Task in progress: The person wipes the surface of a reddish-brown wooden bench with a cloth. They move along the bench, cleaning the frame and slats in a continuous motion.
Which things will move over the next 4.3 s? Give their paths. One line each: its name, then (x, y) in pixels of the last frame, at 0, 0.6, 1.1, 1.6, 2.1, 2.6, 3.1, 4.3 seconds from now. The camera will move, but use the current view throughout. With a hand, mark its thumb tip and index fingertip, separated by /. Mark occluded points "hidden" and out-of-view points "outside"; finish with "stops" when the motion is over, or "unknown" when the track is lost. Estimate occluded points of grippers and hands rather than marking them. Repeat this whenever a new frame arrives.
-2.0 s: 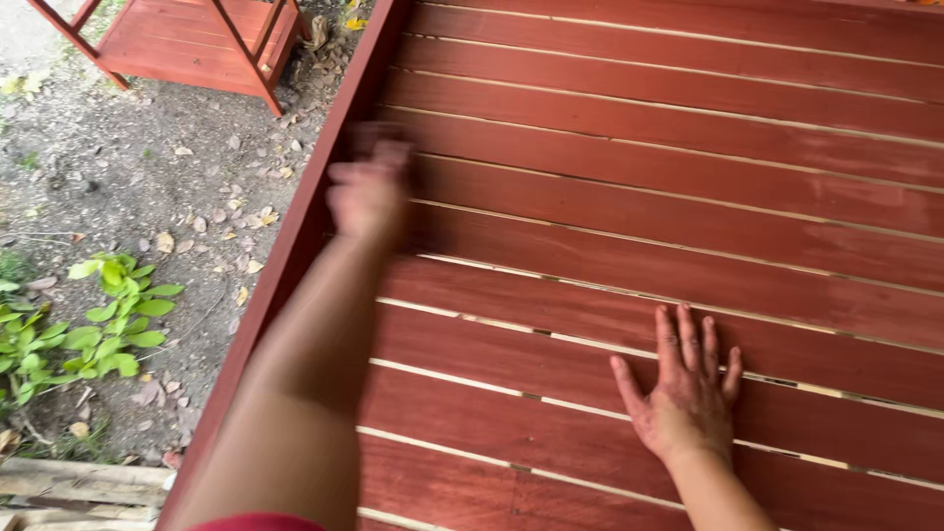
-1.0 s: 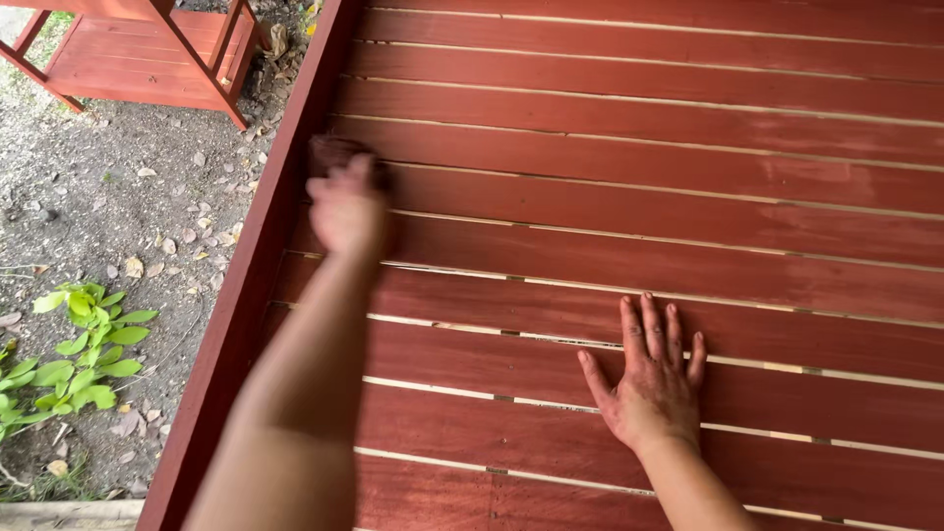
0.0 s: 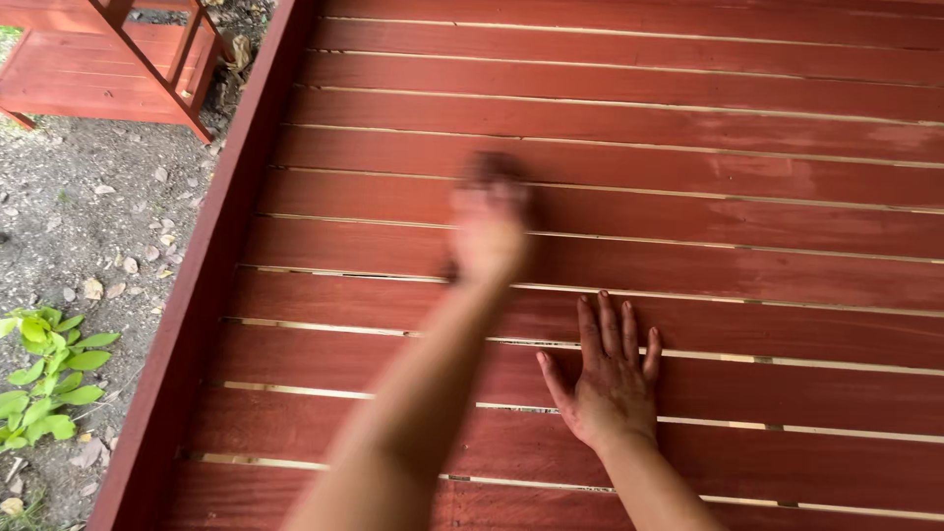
stained reddish-brown cloth: (496, 189) (375, 191) (583, 255) (283, 199) (243, 317) (481, 276) (268, 271) (384, 311)
left hand: (510, 218)/(510, 195) (373, 217)/(393, 185) (577, 295)/(598, 259) (293, 235)/(293, 198) (282, 354)/(276, 300) (505, 281)/(527, 248) (292, 297)/(268, 264) (392, 325)/(377, 297)
right hand: (543, 362)/(585, 298) (544, 352)/(590, 292) (553, 359)/(597, 293) (554, 345)/(598, 285) (549, 344)/(592, 285) (562, 343)/(595, 287) (558, 338)/(598, 285) (589, 388)/(614, 335)

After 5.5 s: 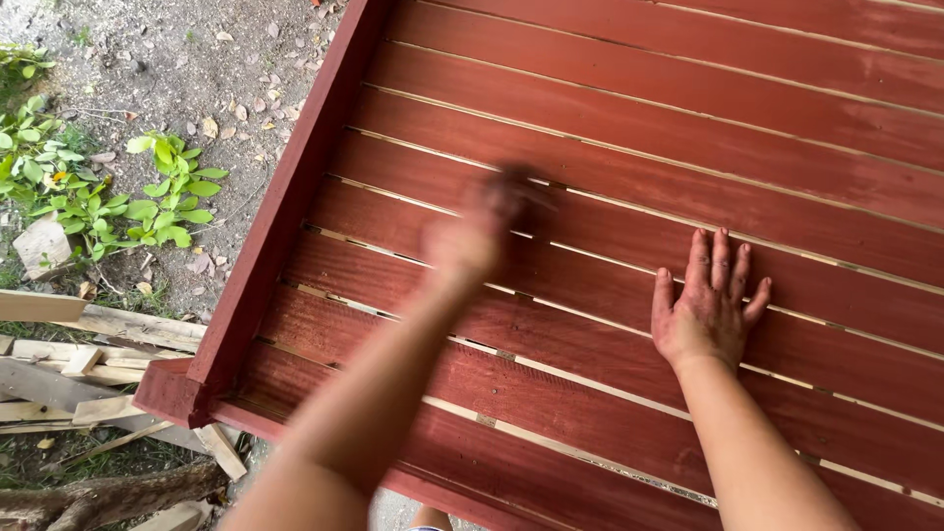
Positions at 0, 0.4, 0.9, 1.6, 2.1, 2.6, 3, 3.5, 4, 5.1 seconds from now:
stained reddish-brown cloth: (515, 204) (429, 185) (406, 213) (568, 312) (390, 265) (412, 270) (406, 283) (319, 249) (538, 332) (319, 282)
left hand: (486, 225)/(515, 185) (439, 192)/(434, 183) (408, 225)/(398, 208) (545, 349)/(566, 314) (400, 288)/(381, 256) (410, 288)/(411, 267) (411, 298)/(389, 267) (333, 253)/(338, 258) (537, 369)/(524, 319) (340, 292)/(316, 280)
right hand: (663, 272)/(702, 230) (664, 270)/(704, 229) (670, 270)/(707, 228) (673, 262)/(709, 221) (669, 257)/(706, 216) (670, 248)/(705, 207) (672, 246)/(708, 205) (674, 246)/(711, 205) (648, 236)/(694, 192) (550, 299)/(553, 244)

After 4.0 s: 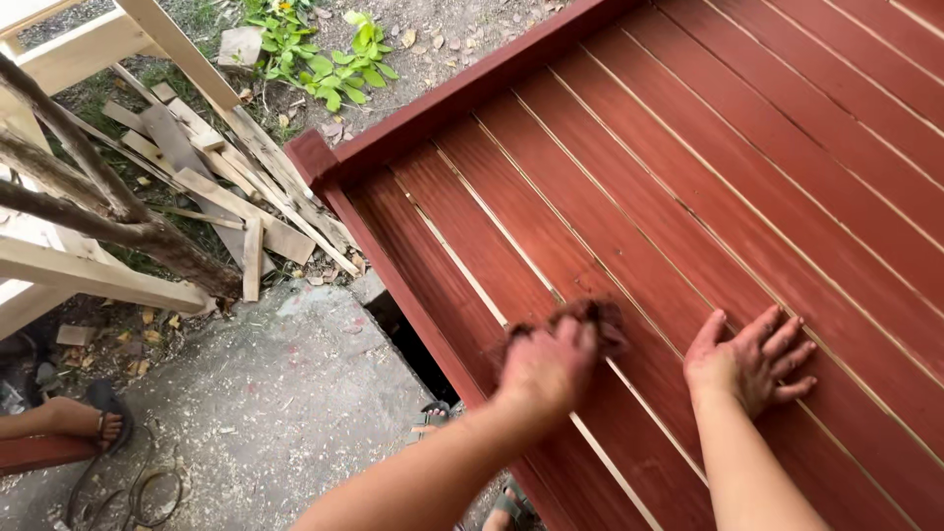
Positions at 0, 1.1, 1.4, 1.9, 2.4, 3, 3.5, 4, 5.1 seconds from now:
stained reddish-brown cloth: (572, 330) (435, 180) (455, 207) (421, 166) (517, 301) (465, 275) (403, 201) (461, 204) (469, 208)
left hand: (552, 358)/(568, 313) (445, 197)/(434, 178) (462, 224)/(456, 213) (434, 185)/(425, 180) (502, 325)/(497, 298) (466, 274)/(454, 272) (419, 198)/(401, 197) (506, 198)/(500, 148) (484, 278)/(436, 233)
right hand: (717, 316)/(782, 307) (603, 307)/(635, 267) (602, 305)/(635, 264) (605, 308)/(637, 267) (601, 305)/(632, 263) (599, 306)/(631, 264) (601, 305)/(633, 263) (599, 302)/(631, 262) (603, 295)/(634, 255)

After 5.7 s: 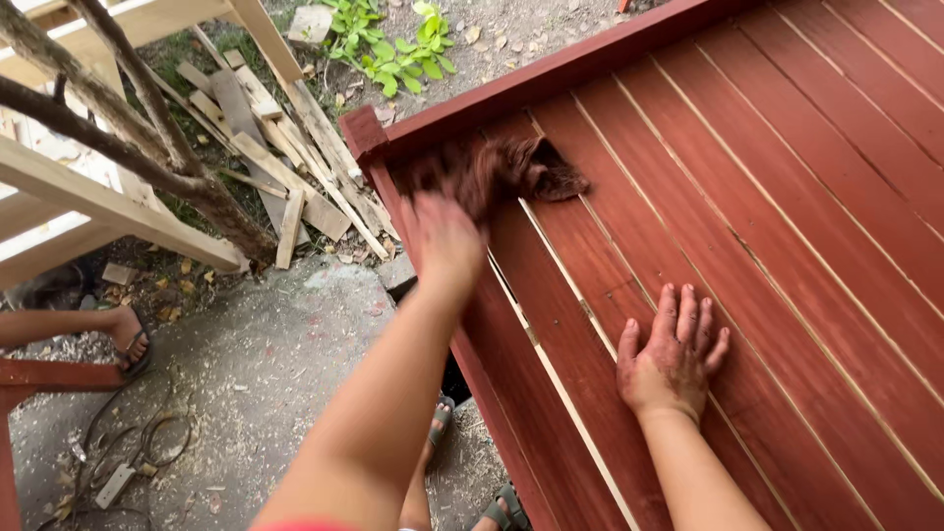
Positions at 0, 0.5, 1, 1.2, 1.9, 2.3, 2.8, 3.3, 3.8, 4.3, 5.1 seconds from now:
stained reddish-brown cloth: (490, 174) (496, 166) (493, 169) (490, 169) (489, 160) (494, 196) (488, 189) (520, 245) (530, 225) outside (543, 212)
left hand: (485, 230)/(439, 194) (453, 189)/(420, 178) (438, 216)/(414, 175) (442, 217)/(421, 213) (438, 198)/(417, 192) (453, 258)/(431, 220) (456, 277)/(441, 251) (473, 244)/(471, 208) (548, 293)/(544, 199) outside (520, 248)/(566, 219)
right hand: (632, 325)/(673, 287) (633, 325)/(675, 289) (633, 323)/(675, 286) (635, 322)/(676, 284) (634, 326)/(676, 287) (628, 327)/(672, 287) (627, 327)/(670, 288) (633, 328)/(677, 293) outside outside outside

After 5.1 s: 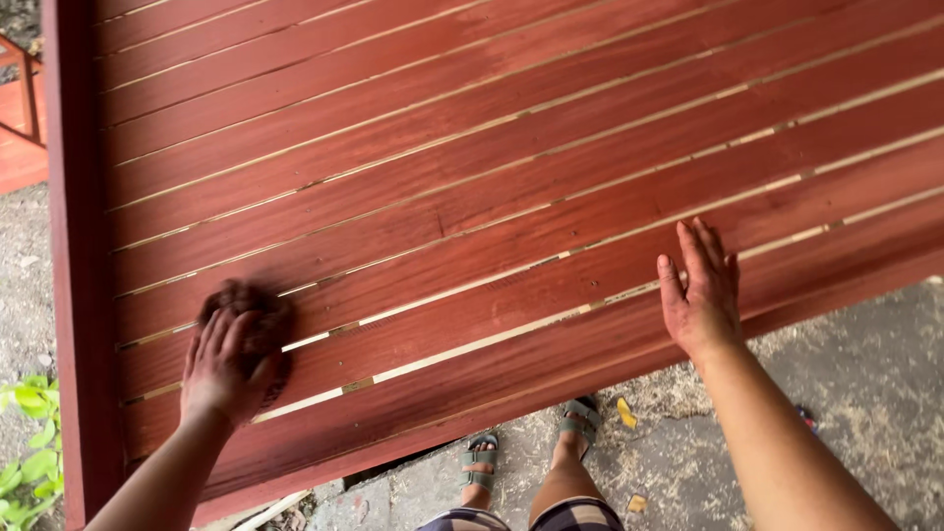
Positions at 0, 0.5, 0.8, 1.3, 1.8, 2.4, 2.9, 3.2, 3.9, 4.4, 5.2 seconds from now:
stained reddish-brown cloth: (248, 327) (611, 235) (696, 203) (330, 347) (718, 219) (333, 401) (614, 313) (722, 254) (394, 382) (673, 262) (507, 345)
left hand: (282, 355)/(262, 306) (626, 286)/(642, 232) (692, 259)/(718, 217) (343, 381)/(356, 337) (715, 260)/(751, 221) (341, 448)/(368, 409) (620, 359)/(638, 329) (714, 311)/(739, 277) (390, 440)/(421, 406) (691, 328)/(709, 285) (501, 386)/(527, 361)
right hand: (662, 259)/(682, 222) (664, 279)/(690, 238) (671, 280)/(712, 238) (659, 271)/(699, 227) (676, 287)/(722, 241) (680, 273)/(729, 228) (688, 290)/(734, 240) (695, 298)/(748, 243) (671, 282)/(724, 223) (679, 292)/(733, 233) (694, 295)/(723, 235)

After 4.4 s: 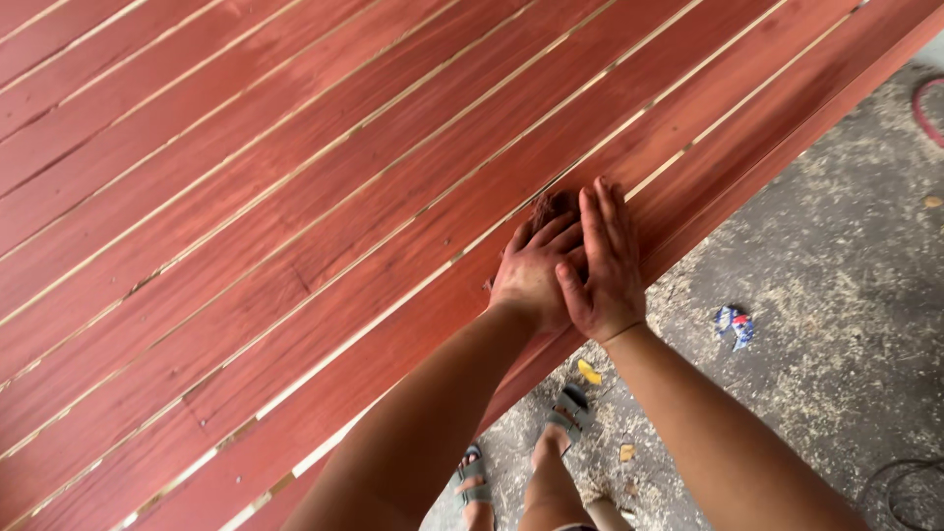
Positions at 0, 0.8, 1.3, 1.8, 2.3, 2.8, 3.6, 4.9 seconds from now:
stained reddish-brown cloth: (553, 229) (424, 369) (739, 106) (703, 131) (372, 363) (587, 171) (330, 336) (195, 357)
left hand: (589, 288)/(593, 239) (433, 413)/(449, 378) (758, 147)/(775, 111) (719, 180)/(735, 136) (398, 415)/(408, 359) (614, 221)/(629, 177) (383, 350)/(351, 305) (252, 329)/(209, 324)
right hand: (559, 261)/(591, 185) (574, 259)/(584, 189) (816, 166)/(803, 118) (785, 157)/(778, 113) (665, 140)/(673, 97) (686, 149)/(706, 105) (627, 172)/(645, 125) (552, 105)/(555, 61)

